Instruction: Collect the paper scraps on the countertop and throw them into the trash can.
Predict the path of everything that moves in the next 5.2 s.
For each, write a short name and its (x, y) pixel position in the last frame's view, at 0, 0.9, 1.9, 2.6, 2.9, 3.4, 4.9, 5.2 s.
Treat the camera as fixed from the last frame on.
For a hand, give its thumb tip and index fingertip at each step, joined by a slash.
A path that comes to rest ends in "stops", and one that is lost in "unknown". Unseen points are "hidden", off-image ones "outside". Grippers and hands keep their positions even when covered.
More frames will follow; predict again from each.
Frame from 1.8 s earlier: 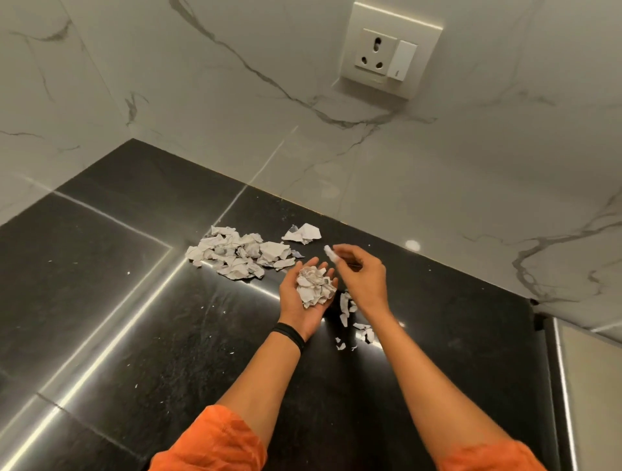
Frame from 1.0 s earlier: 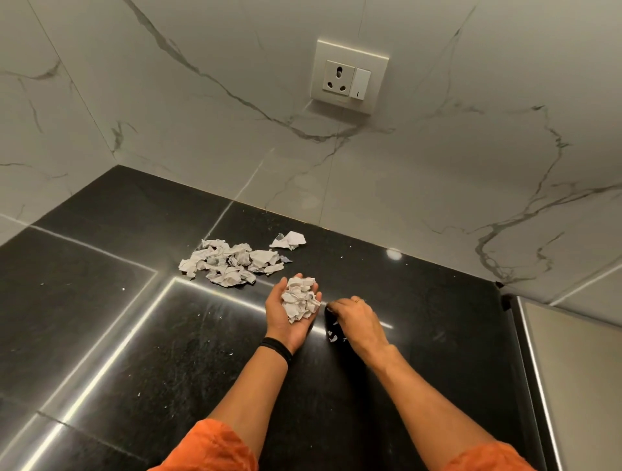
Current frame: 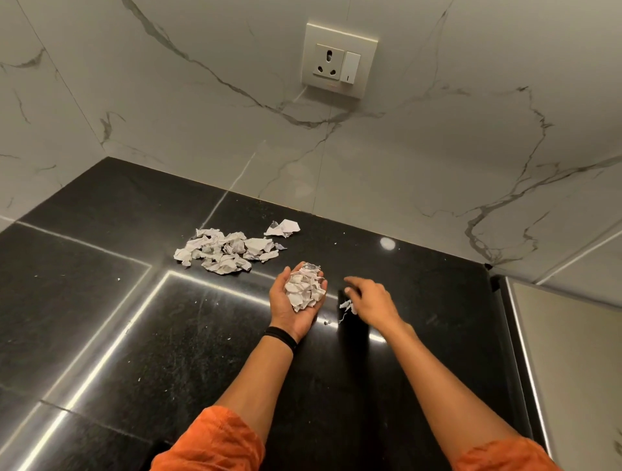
handful of crumpled paper scraps: (304, 286) (300, 297) (302, 295) (295, 302) (283, 294) (251, 299) (280, 284) (256, 307)
left hand: (293, 269)/(308, 265) (287, 282)/(302, 279) (292, 281)/(308, 278) (286, 283)/(301, 280) (266, 281)/(283, 273) (225, 280)/(241, 272) (260, 269)/(273, 262) (239, 308)/(251, 300)
right hand: (348, 287)/(345, 277) (324, 284)/(319, 276) (325, 358)/(322, 339) (303, 299)/(294, 289) (286, 285)/(282, 278) (269, 258)/(268, 246) (287, 263)/(281, 261) (257, 299)/(251, 295)

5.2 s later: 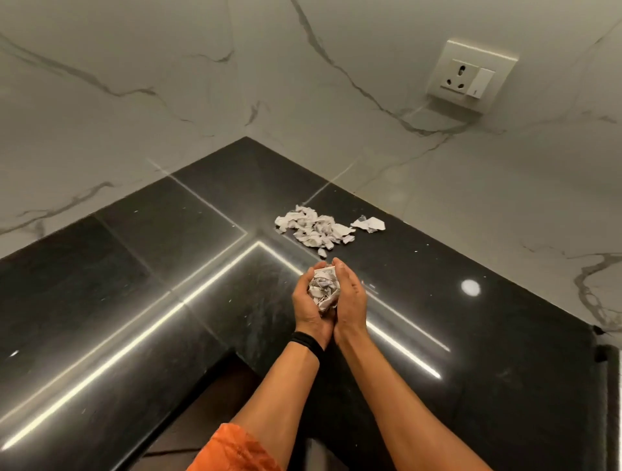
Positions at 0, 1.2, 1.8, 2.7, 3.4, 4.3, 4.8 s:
handful of crumpled paper scraps: (324, 287) (264, 436) stops
left hand: (319, 269)/(330, 266) (235, 451)/(246, 442) (226, 461)/(238, 455) outside/(255, 448) (248, 261)/(272, 262) (264, 240)/(279, 244) (262, 237)/(278, 239)
right hand: (335, 267)/(331, 263) (257, 442)/(258, 441) (261, 447)/(261, 445) outside/(265, 467) (278, 287)/(276, 277) (315, 254)/(315, 256) (269, 249)/(268, 247)

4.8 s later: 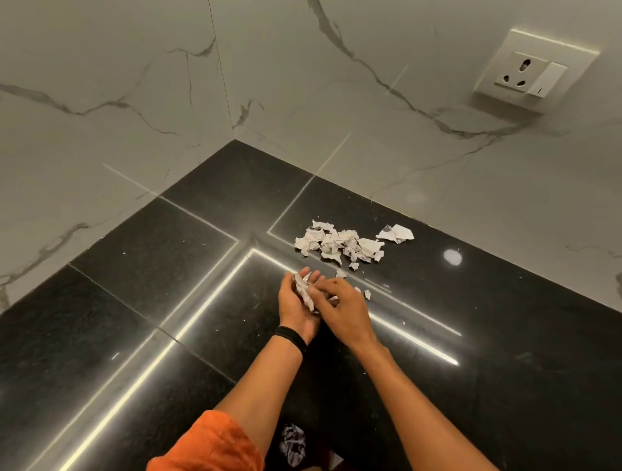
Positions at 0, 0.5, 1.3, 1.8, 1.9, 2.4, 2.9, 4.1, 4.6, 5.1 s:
bunch of torn paper scraps: (336, 244) (307, 291) (311, 294) (324, 300) (326, 300) (312, 288) (311, 283) (278, 281) (294, 279) (281, 275)
left hand: (293, 271)/(312, 271) (291, 272)/(312, 269) (301, 272)/(317, 274) (318, 277)/(334, 280) (322, 275)/(341, 279) (304, 265)/(321, 267) (302, 258)/(320, 258) (270, 259)/(284, 260) (286, 252)/(302, 253) (270, 250)/(284, 250)
right hand: (312, 290)/(308, 287) (337, 276)/(332, 271) (359, 289)/(357, 281) (355, 287)/(355, 282) (340, 285)/(338, 278) (348, 271)/(343, 263) (328, 246)/(325, 248) (314, 289)/(309, 278) (295, 260)/(293, 254) (299, 249)/(298, 241)

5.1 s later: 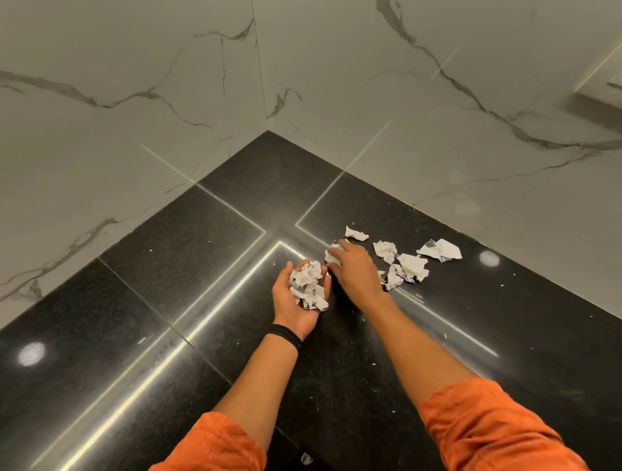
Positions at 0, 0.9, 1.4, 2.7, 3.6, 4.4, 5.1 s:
bunch of torn paper scraps: (308, 286) (322, 277) (323, 273) (340, 278) (342, 284) (344, 274) (342, 272)
left hand: (298, 263)/(313, 263) (311, 257)/(329, 256) (310, 248)/(326, 247) (336, 254)/(354, 255) (337, 262)/(356, 262) (341, 258)/(357, 262) (350, 264)/(370, 263)
right hand: (330, 262)/(329, 252) (330, 270)/(323, 252) (356, 250)/(350, 247) (391, 242)/(389, 234) (392, 298)/(380, 280) (343, 290)/(342, 269) (363, 275)/(370, 256)

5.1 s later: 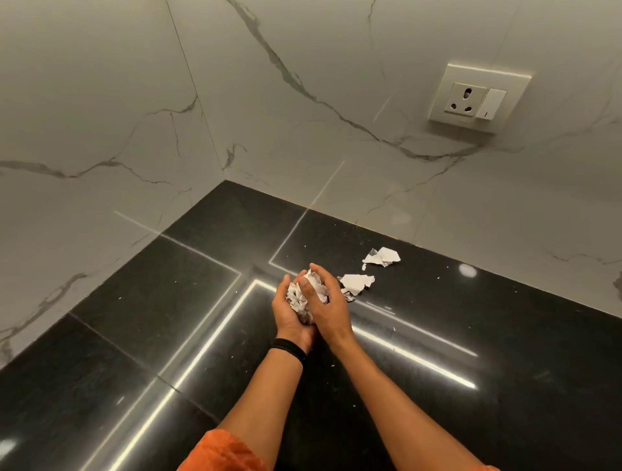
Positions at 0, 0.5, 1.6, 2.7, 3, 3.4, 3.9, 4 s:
bunch of torn paper scraps: (305, 294) (282, 333) outside outside stops
left hand: (293, 276)/(312, 273) (273, 329)/(294, 319) outside outside outside outside outside outside
right hand: (300, 280)/(307, 266) (279, 339)/(286, 319) outside outside outside outside outside outside

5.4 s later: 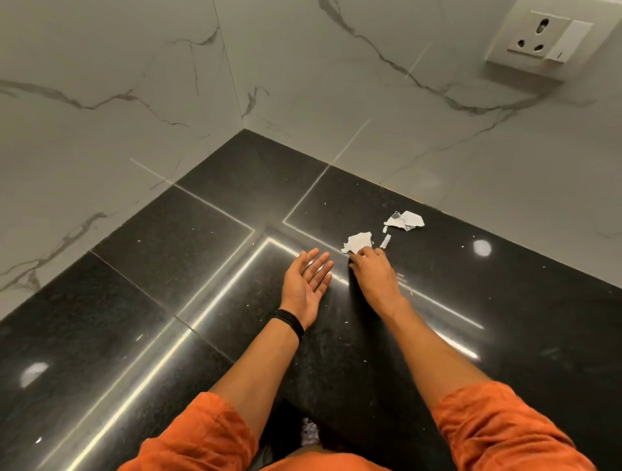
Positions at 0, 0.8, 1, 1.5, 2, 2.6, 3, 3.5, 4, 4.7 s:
flat white paper scrap: (359, 242) (359, 242) (359, 242) (345, 245) (344, 248) (333, 251) (324, 270) (326, 267) (330, 267) (334, 266)
left hand: (306, 253)/(320, 252) (311, 260)/(321, 256) (305, 257)/(316, 254) (318, 261)/(322, 255) (313, 260)/(322, 257) (307, 255)/(320, 255) (319, 251)/(335, 252) (320, 245)/(335, 249) (320, 245)/(341, 247) (323, 245)/(342, 247)
right hand: (354, 264)/(354, 264) (334, 252)/(332, 247) (343, 256)/(337, 248) (337, 262)/(336, 250) (342, 257)/(340, 246) (339, 259)/(342, 260) (332, 269)/(329, 265) (375, 240)/(372, 234) (341, 245)/(342, 238) (379, 242)/(381, 233)

